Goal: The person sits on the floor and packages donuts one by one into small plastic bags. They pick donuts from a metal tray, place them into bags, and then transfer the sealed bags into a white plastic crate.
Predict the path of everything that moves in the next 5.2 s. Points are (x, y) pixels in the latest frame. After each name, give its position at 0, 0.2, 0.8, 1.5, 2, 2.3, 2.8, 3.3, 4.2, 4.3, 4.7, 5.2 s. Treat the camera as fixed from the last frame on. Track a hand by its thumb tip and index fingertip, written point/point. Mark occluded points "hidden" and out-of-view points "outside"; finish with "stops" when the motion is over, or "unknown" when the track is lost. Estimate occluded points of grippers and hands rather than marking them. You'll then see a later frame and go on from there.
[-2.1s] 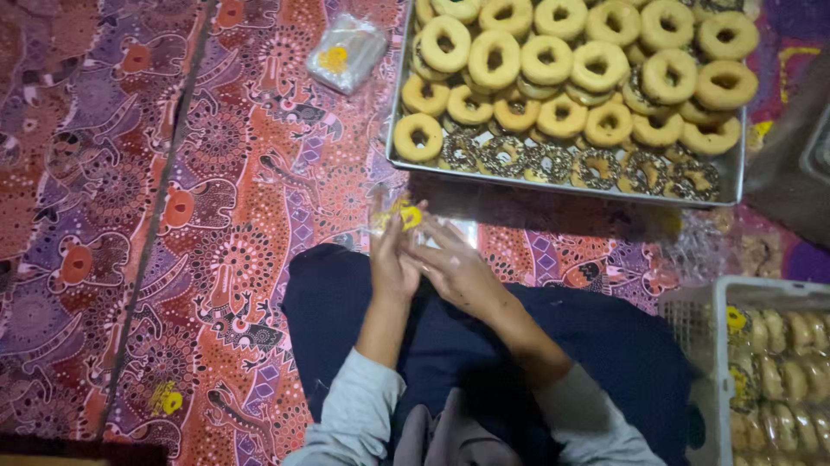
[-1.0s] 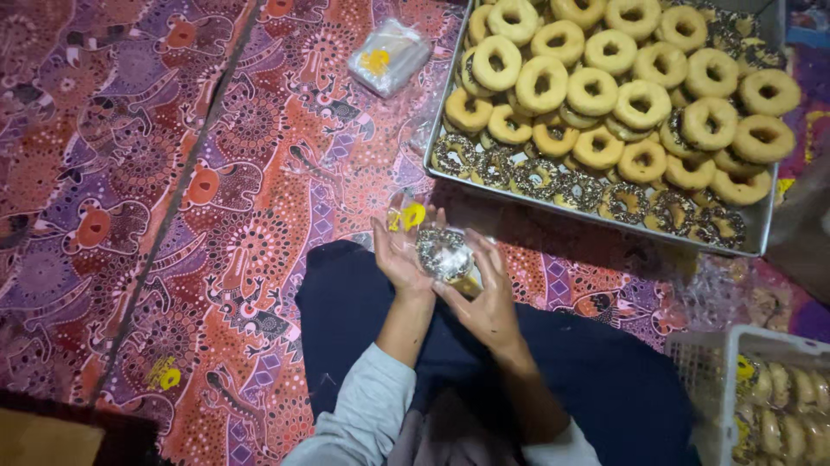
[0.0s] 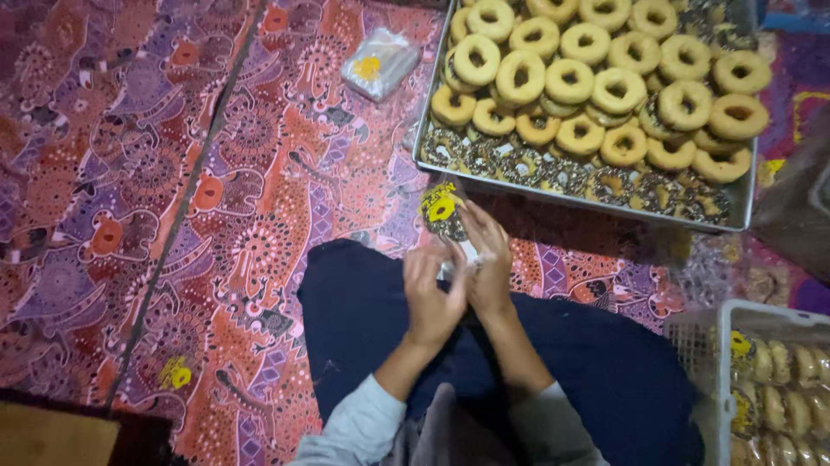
chocolate sprinkle donut: (445, 214) (433, 234) (370, 333) (368, 307) (362, 309) (348, 347) (372, 342) (384, 334) (383, 334) (379, 333) (373, 298) (461, 270)
clear plastic bag with yellow logo: (445, 217) (433, 235) (372, 319) (370, 303) (362, 304) (345, 333) (370, 331) (385, 324) (383, 329) (378, 328) (372, 295) (461, 270)
left hand: (472, 271)/(446, 245) (469, 303)/(457, 270) (351, 300)/(357, 292) (358, 303)/(339, 287) (326, 294)/(339, 296) (344, 295)/(353, 298) (343, 307)/(352, 296) (362, 313)/(370, 304) (367, 310)/(371, 312) (361, 308)/(366, 310) (329, 301)/(335, 307) (434, 277)/(432, 274)
right hand: (453, 240)/(464, 206) (446, 259)/(451, 220) (373, 317)/(372, 309) (390, 314)/(385, 290) (382, 285)/(382, 289) (374, 313)/(372, 285) (378, 297)/(380, 290) (415, 268)/(412, 248) (403, 304)/(396, 293) (402, 307)/(398, 303) (399, 291)/(399, 293) (459, 266)/(469, 250)

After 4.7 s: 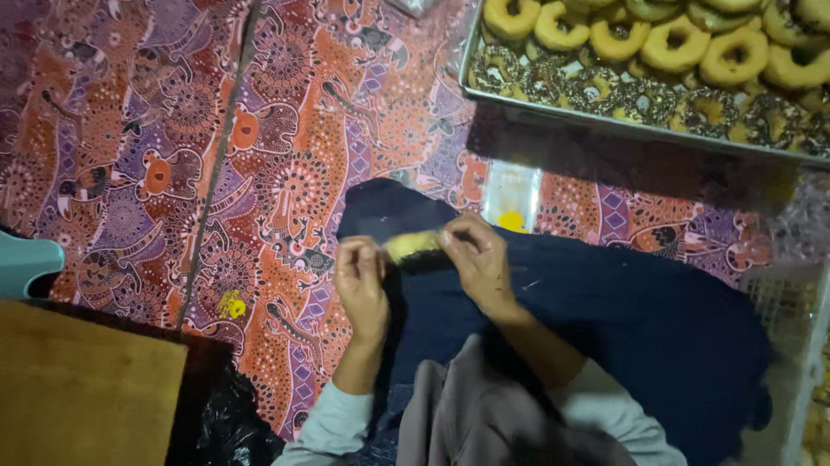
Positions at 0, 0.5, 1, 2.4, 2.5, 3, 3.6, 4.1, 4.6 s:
chocolate sprinkle donut: (416, 250) (516, 221) hidden (607, 224) stops
clear plastic bag with yellow logo: (415, 247) (516, 221) hidden (607, 224) stops
chocolate sprinkle donut: outside outside outside outside outside (542, 104) (529, 101) (544, 116) (521, 152)
clear plastic bag with yellow logo: hidden hidden (519, 181) (510, 86) (501, 79) (485, 79) (486, 91) (530, 99) (518, 153)
left hand: (371, 251)/(377, 257) (483, 229)/(481, 226) (512, 191)/(515, 186) (478, 71)/(500, 70) (463, 68)/(483, 68) (450, 71)/(476, 55) (489, 89)/(528, 82) (528, 132)/(530, 105) (542, 246)/(525, 186)
right hand: (444, 243)/(444, 246) (512, 218)/(524, 200) (596, 174)/(602, 160) outside outside (540, 148)/(581, 96) (523, 143)/(545, 89) (542, 149)/(561, 106) (527, 185)/(539, 139)

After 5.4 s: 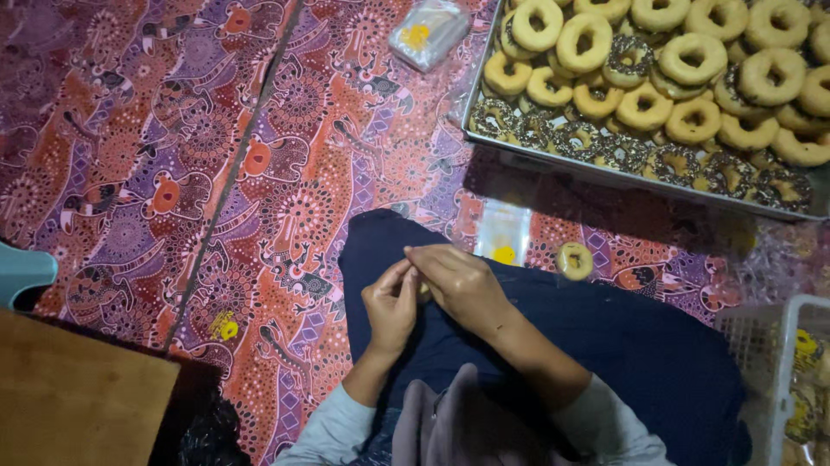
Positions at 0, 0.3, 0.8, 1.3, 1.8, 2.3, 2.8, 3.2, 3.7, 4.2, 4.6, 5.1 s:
chocolate sprinkle donut: (575, 261) (575, 261) (575, 261) (575, 261) (573, 254) (571, 247) (688, 319) outside outside outside outside hidden
clear plastic bag with yellow logo: (575, 261) (575, 261) (575, 261) (575, 261) (573, 254) (571, 247) (688, 319) outside outside outside outside hidden
chocolate sprinkle donut: (423, 287) (408, 287) (418, 287) (426, 270) (575, 242) (570, 241) (689, 315) outside outside outside outside hidden
clear plastic bag with yellow logo: (421, 280) (408, 276) (418, 278) (426, 265) (572, 242) (570, 241) (690, 315) outside outside outside outside hidden
clear plastic bag with yellow logo: hidden hidden hidden hidden hidden hidden hidden (533, 224) (511, 219) (526, 207) (550, 216) (528, 155)
left hand: (413, 269)/(418, 257) (379, 266)/(384, 254) (387, 266)/(398, 261) (400, 260)/(402, 275) (538, 247)/(532, 244) (561, 238)/(561, 229) (668, 354)/(699, 328) (534, 224)/(529, 217) (510, 224)/(508, 219) (538, 229)/(543, 219) (538, 203)/(538, 191) (510, 134)/(503, 118)
right hand: (422, 270)/(413, 248) (478, 257)/(470, 247) (434, 261)/(413, 262) (446, 257)/(448, 261) (577, 237)/(575, 231) (610, 235)/(603, 228) (696, 314)/(668, 290) outside (716, 318)/(732, 302) (552, 217)/(559, 207) (567, 233)/(578, 212) (549, 178)/(549, 160)

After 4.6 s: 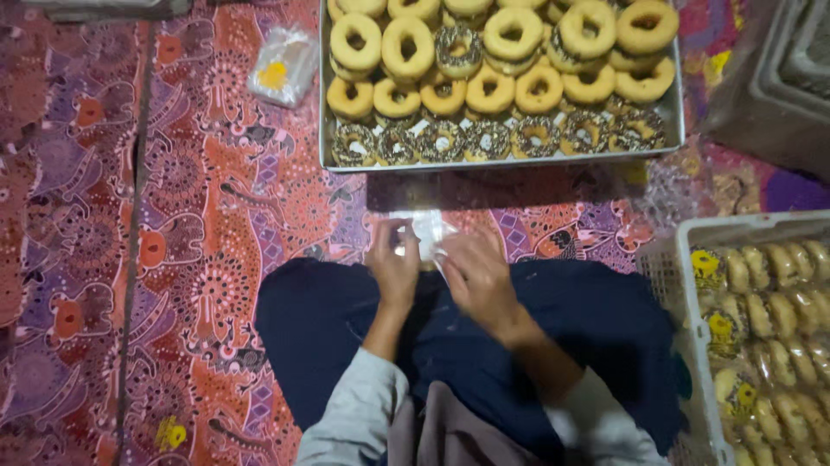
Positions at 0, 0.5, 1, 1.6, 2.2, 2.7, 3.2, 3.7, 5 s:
chocolate sprinkle donut: (407, 48) (407, 48) (419, 45) (343, 190) (352, 198) (299, 374) (306, 361) (312, 351) (294, 371)
clear plastic bag with yellow logo: (421, 241) (375, 191) (291, 170) (311, 164) (347, 204) (285, 366) (289, 364) (305, 343) (289, 361)
left hand: (411, 229)/(406, 217) (354, 173)/(343, 159) (269, 167)/(281, 160) (277, 166)/(306, 137) (394, 270)/(373, 240) (269, 356)/(275, 351) (282, 358)/(284, 345) (254, 360)/(247, 343) (245, 347)/(255, 345)
right hand: (440, 256)/(441, 233) (397, 212)/(392, 193) (382, 70)/(437, 13) (340, 208)/(341, 160) (367, 221)/(370, 178) (289, 360)/(284, 352) (288, 348)/(271, 330) (317, 349)/(311, 328) (305, 330)/(298, 331)

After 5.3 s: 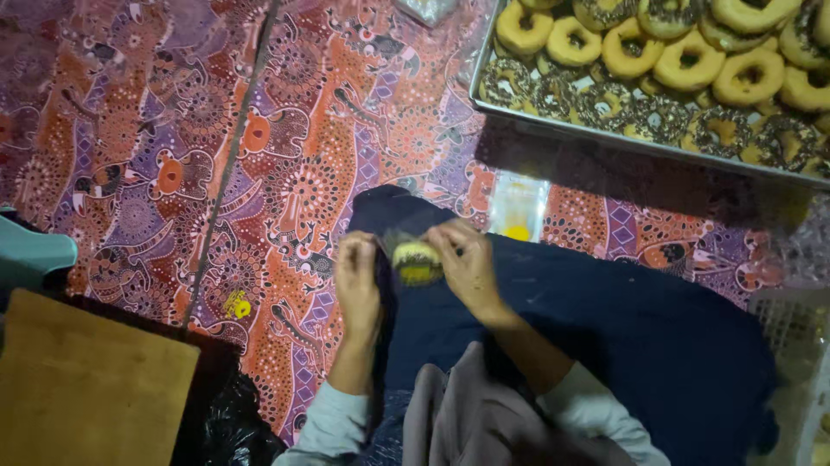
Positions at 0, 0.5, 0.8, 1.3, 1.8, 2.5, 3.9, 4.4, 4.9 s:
chocolate sprinkle donut: (416, 263) (424, 274) (425, 267) (407, 247) (587, 205) (604, 223) stops
clear plastic bag with yellow logo: (415, 259) (423, 267) (424, 258) (407, 247) (587, 205) (604, 223) stops
chocolate sprinkle donut: outside outside outside outside outside outside outside (461, 80) (474, 44)
clear plastic bag with yellow logo: hidden hidden hidden hidden (525, 192) (539, 188) (430, 69) (437, 57) (453, 13)
left hand: (366, 246)/(370, 248) (385, 249)/(386, 239) (401, 247)/(402, 243) (377, 251)/(378, 256) (528, 191)/(523, 175) (519, 165)/(510, 143) (407, 65)/(424, 55) (401, 54)/(415, 23) (489, 77)/(434, 51)
right hand: (435, 234)/(430, 238) (445, 230)/(437, 244) (445, 229)/(438, 242) (434, 243)/(439, 247) (606, 186)/(607, 184) (552, 188)/(565, 167) outside (458, 105)/(480, 51) (487, 73)/(500, 16)

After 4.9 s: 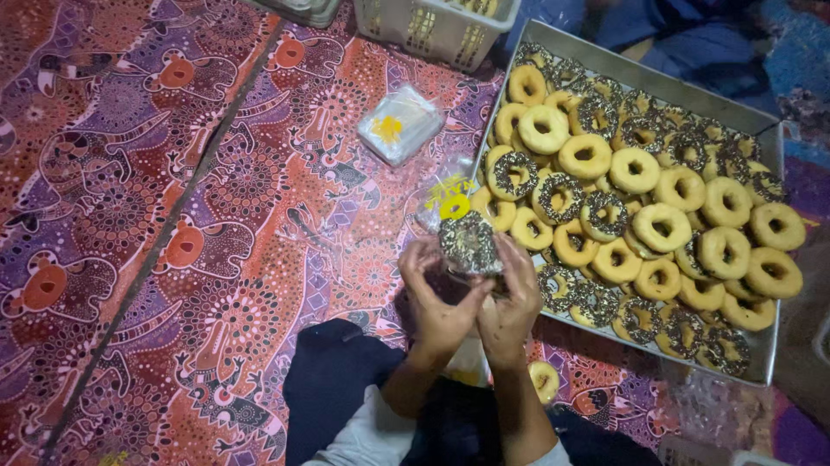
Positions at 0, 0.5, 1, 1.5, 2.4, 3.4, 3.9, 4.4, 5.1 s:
chocolate sprinkle donut: (542, 381) (542, 381) (542, 381) (542, 381) (542, 381) (542, 381) (541, 374) (540, 390) outside
clear plastic bag with yellow logo: (542, 381) (542, 381) (542, 381) (542, 381) (542, 381) (542, 381) (541, 374) (540, 390) outside
chocolate sprinkle donut: (468, 243) (456, 253) (422, 345) (375, 449) (378, 439) (416, 404) (539, 361) (538, 386) outside
clear plastic bag with yellow logo: (454, 217) (455, 249) (424, 347) (378, 438) (376, 429) (421, 409) (542, 363) (549, 393) outside
left hand: (481, 280)/(434, 249) (429, 264)/(432, 245) (450, 384)/(448, 364) (363, 418)/(368, 403) (344, 425)/(358, 414) (408, 436)/(405, 439) (556, 363)/(536, 350) (557, 408)/(541, 368) (489, 342)/(484, 330)
right hand: (478, 273)/(497, 232) (473, 284)/(495, 242) (461, 361)/(454, 333) (384, 452)/(379, 430) (401, 418)/(380, 409) (445, 401)/(449, 387) (550, 353)/(565, 350) (579, 380)/(584, 371) outside

